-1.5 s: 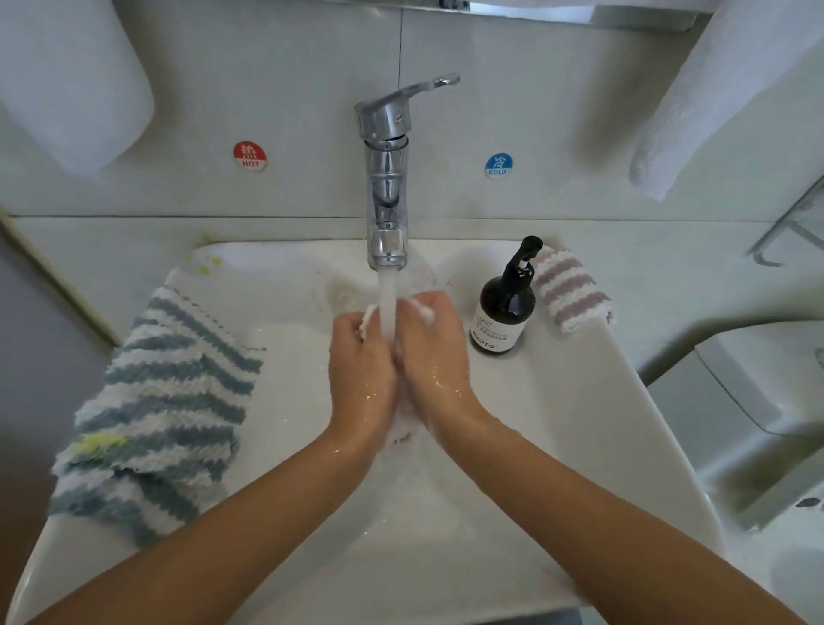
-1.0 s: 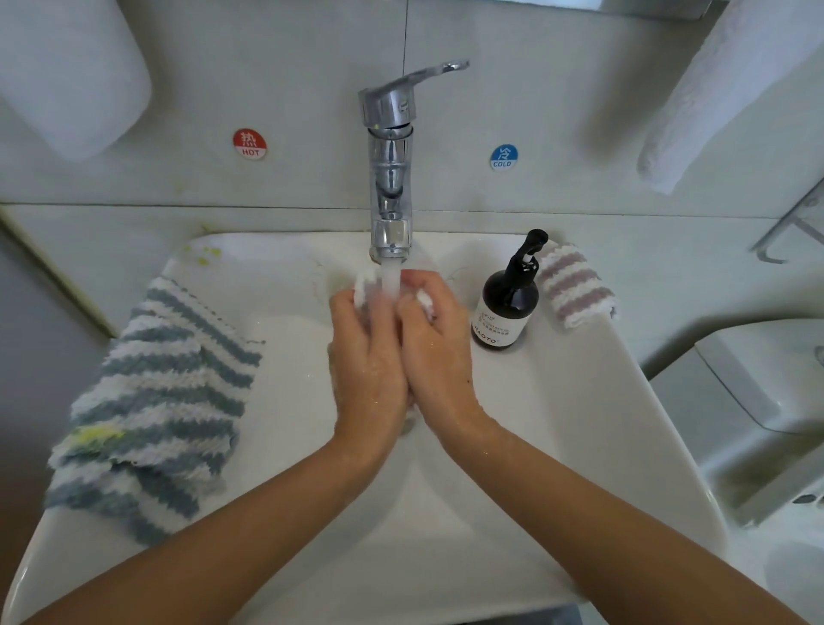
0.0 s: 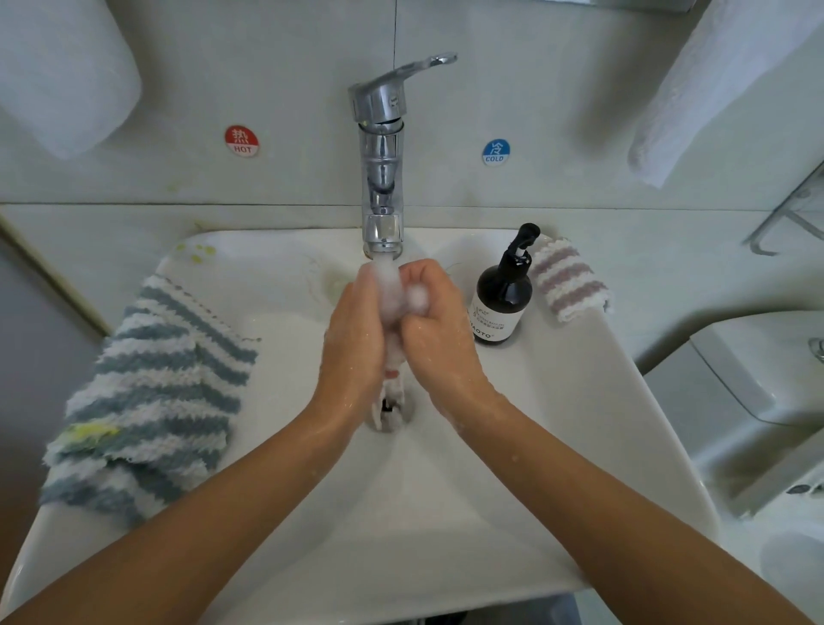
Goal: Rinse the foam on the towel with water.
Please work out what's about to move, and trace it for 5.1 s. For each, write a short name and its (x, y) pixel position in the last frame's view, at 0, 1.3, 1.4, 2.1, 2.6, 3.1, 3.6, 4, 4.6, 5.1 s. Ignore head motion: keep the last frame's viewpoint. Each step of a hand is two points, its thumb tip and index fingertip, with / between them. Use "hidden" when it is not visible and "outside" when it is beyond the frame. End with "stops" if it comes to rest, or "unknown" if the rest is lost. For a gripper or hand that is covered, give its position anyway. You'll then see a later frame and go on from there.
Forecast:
small pink and white striped towel: (395, 309) (399, 300) (388, 307) (392, 334) (365, 328) (399, 313) (354, 303) (396, 305) (380, 333) (382, 304)
left hand: (378, 266)/(412, 295) (381, 263)/(400, 298) (371, 273)/(379, 293) (375, 274)/(398, 301) (355, 273)/(362, 290) (379, 267)/(400, 277) (326, 253)/(353, 283) (378, 257)/(380, 287) (364, 279)/(381, 312) (358, 255)/(367, 276)
right hand: (403, 327)/(382, 285) (401, 316)/(389, 263) (384, 298)/(380, 275) (387, 273)/(373, 328) (365, 279)/(364, 278) (389, 278)/(378, 298) (350, 283)/(360, 269) (418, 257)/(393, 276) (373, 279)/(365, 325) (396, 323)/(373, 284)

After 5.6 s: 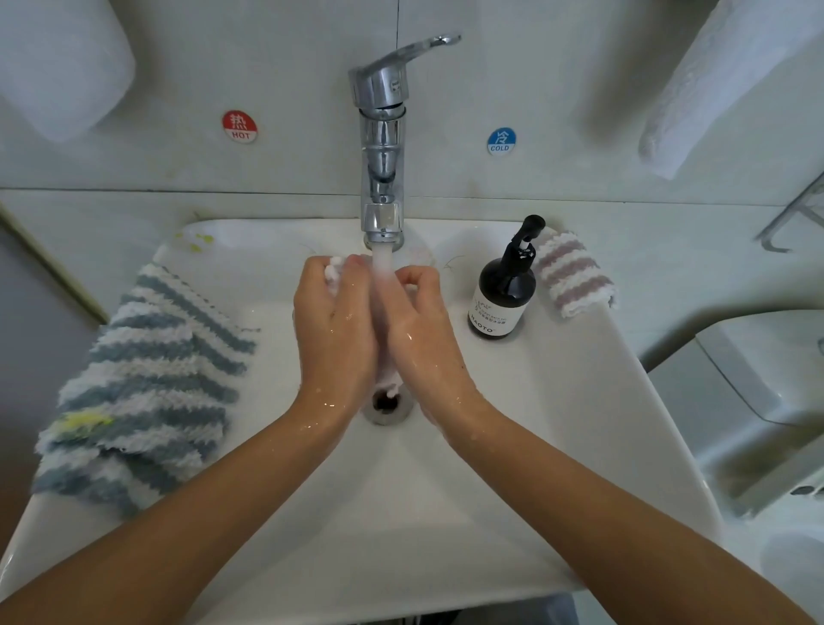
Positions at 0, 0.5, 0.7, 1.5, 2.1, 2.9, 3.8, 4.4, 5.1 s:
small pink and white striped towel: (377, 316) (376, 314) (377, 313) (383, 318) (386, 303) (387, 329) (408, 280) (388, 313) (368, 334)
left hand: (353, 254)/(364, 273) (351, 262)/(358, 261) (356, 258)/(362, 262) (366, 261)/(376, 279) (367, 259)/(361, 255) (363, 272)/(392, 309) (402, 278)/(393, 252) (345, 273)/(368, 294) (331, 268)/(351, 299)
right hand: (376, 260)/(381, 274) (351, 279)/(367, 270) (351, 285)/(370, 273) (383, 266)/(392, 295) (383, 264)/(378, 274) (361, 276)/(360, 312) (430, 260)/(411, 249) (390, 266)/(413, 305) (365, 287)/(370, 326)

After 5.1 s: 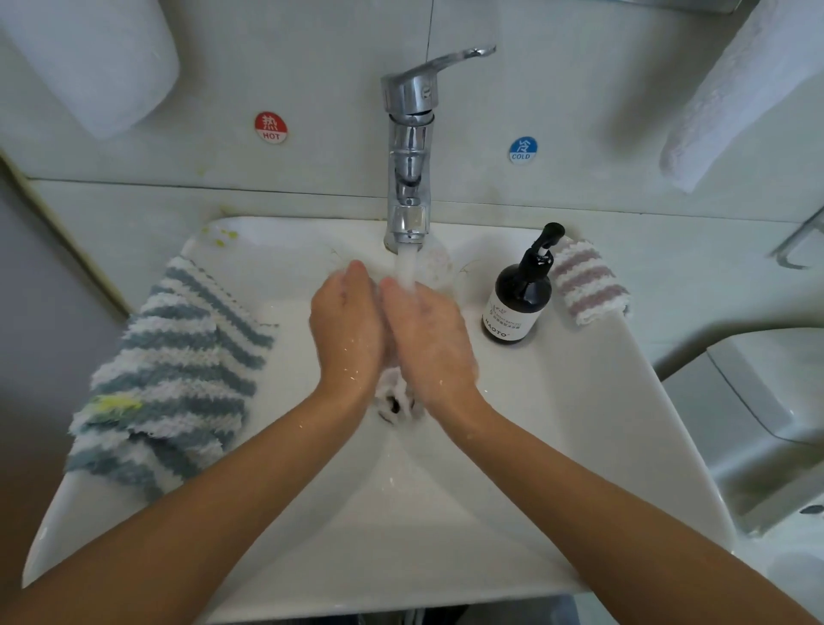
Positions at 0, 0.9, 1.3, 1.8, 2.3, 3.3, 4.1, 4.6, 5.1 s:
small pink and white striped towel: (389, 332) (377, 322) (396, 311) (419, 296) (418, 300) (403, 316) (406, 322) (423, 296) (411, 311)
left hand: (354, 267)/(374, 298) (353, 261)/(369, 284) (368, 252)/(380, 273) (410, 273)/(404, 251) (413, 262)/(418, 270) (384, 254)/(400, 300) (388, 270)/(402, 317) (422, 265)/(420, 272) (396, 256)/(414, 301)
right hand: (387, 287)/(391, 324) (367, 294)/(378, 293) (401, 289)/(392, 281) (443, 255)/(423, 273) (413, 260)/(401, 277) (403, 271)/(386, 290) (396, 268)/(380, 305) (426, 263)/(426, 251) (419, 259)/(407, 292)

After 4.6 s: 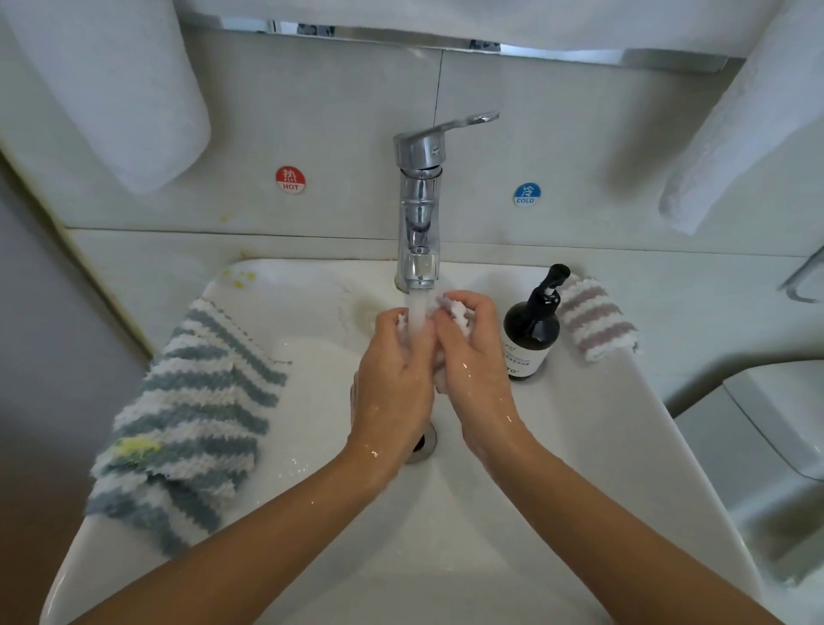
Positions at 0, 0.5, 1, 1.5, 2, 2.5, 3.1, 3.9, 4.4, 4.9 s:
small pink and white striped towel: (434, 338) (422, 353) (411, 347) (433, 345) (417, 344) (418, 349) (415, 359) (426, 340) (411, 363) (438, 344)
left hand: (433, 309)/(430, 313) (408, 300)/(424, 342) (408, 329)/(420, 308) (423, 304)/(444, 344) (399, 318)/(410, 307) (413, 298)/(410, 317) (394, 293)/(399, 307) (411, 309)/(413, 314) (396, 304)/(420, 343) (428, 318)/(413, 310)
right hand: (436, 305)/(436, 295) (429, 302)/(418, 334) (414, 301)/(397, 317) (429, 345)/(417, 308) (412, 300)/(406, 335) (409, 321)/(400, 316) (420, 310)/(414, 318) (438, 349)/(428, 302) (397, 308)/(390, 340) (458, 310)/(448, 283)

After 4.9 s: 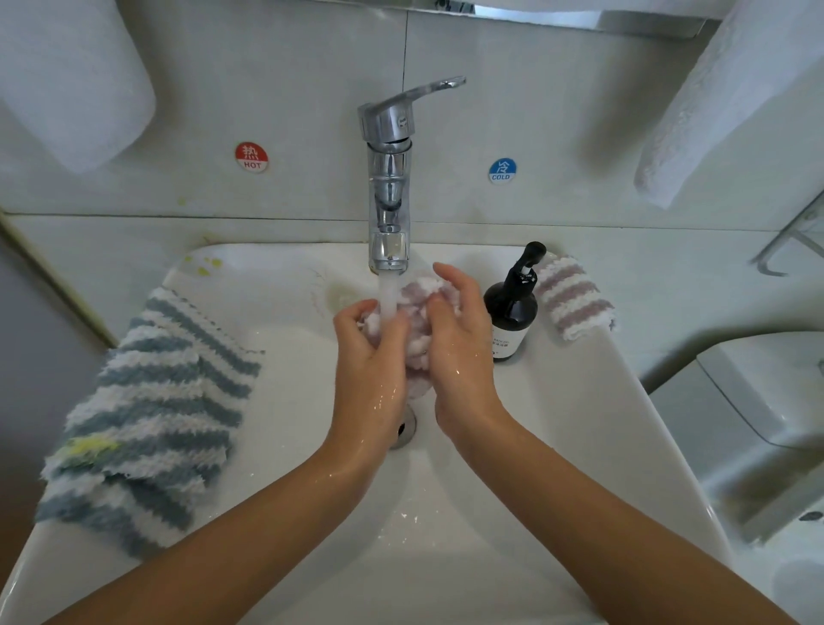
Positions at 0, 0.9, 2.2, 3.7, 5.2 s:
left hand: (400, 301)/(385, 293) (410, 305)/(395, 290) (386, 295)/(401, 306) (420, 299)/(401, 287) (410, 306)/(390, 289)
right hand: (432, 292)/(421, 264) (421, 290)/(413, 282) (391, 293)/(388, 302) (430, 269)/(427, 313) (414, 321)/(403, 286)

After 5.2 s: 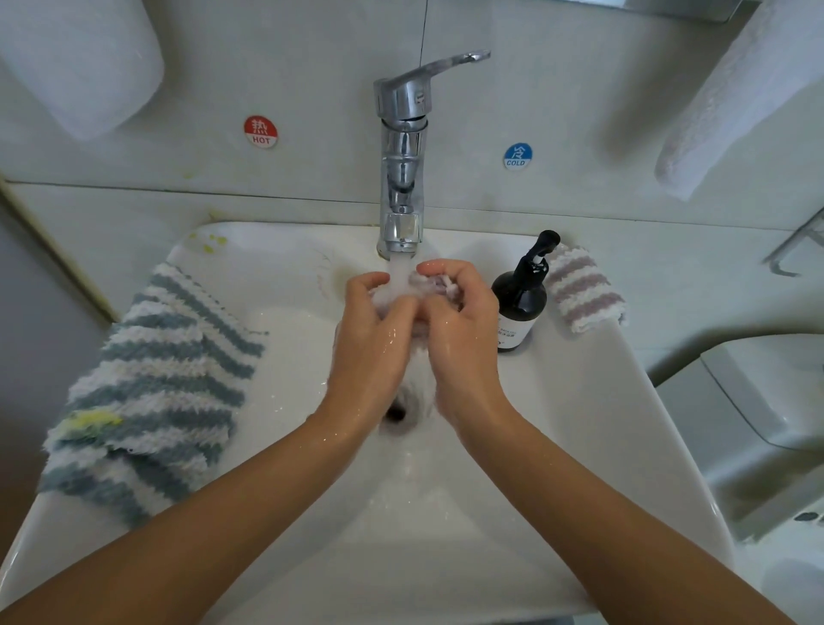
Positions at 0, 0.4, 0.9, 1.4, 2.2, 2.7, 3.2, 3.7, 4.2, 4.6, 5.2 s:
small pink and white striped towel: (417, 302) (402, 315) (401, 318) (399, 336) (381, 324) (411, 296) (396, 330) (397, 326) (397, 300) (390, 310) (397, 332)
left hand: (420, 290)/(400, 273) (409, 283)/(397, 283) (375, 278)/(378, 279) (375, 280)/(391, 314) (366, 272)/(375, 271) (401, 254)/(413, 266) (381, 276)/(393, 313) (381, 264)/(388, 269) (380, 255)/(394, 268) (367, 267)/(391, 278) (386, 284)/(395, 289)
right hand: (423, 306)/(413, 270) (406, 318)/(376, 278) (401, 284)/(408, 305) (397, 309)/(395, 324) (377, 279)/(365, 297) (409, 267)/(400, 256) (393, 282)/(392, 321) (395, 279)/(385, 301) (392, 280)/(393, 271) (387, 267)/(387, 256) (391, 283)/(382, 299)

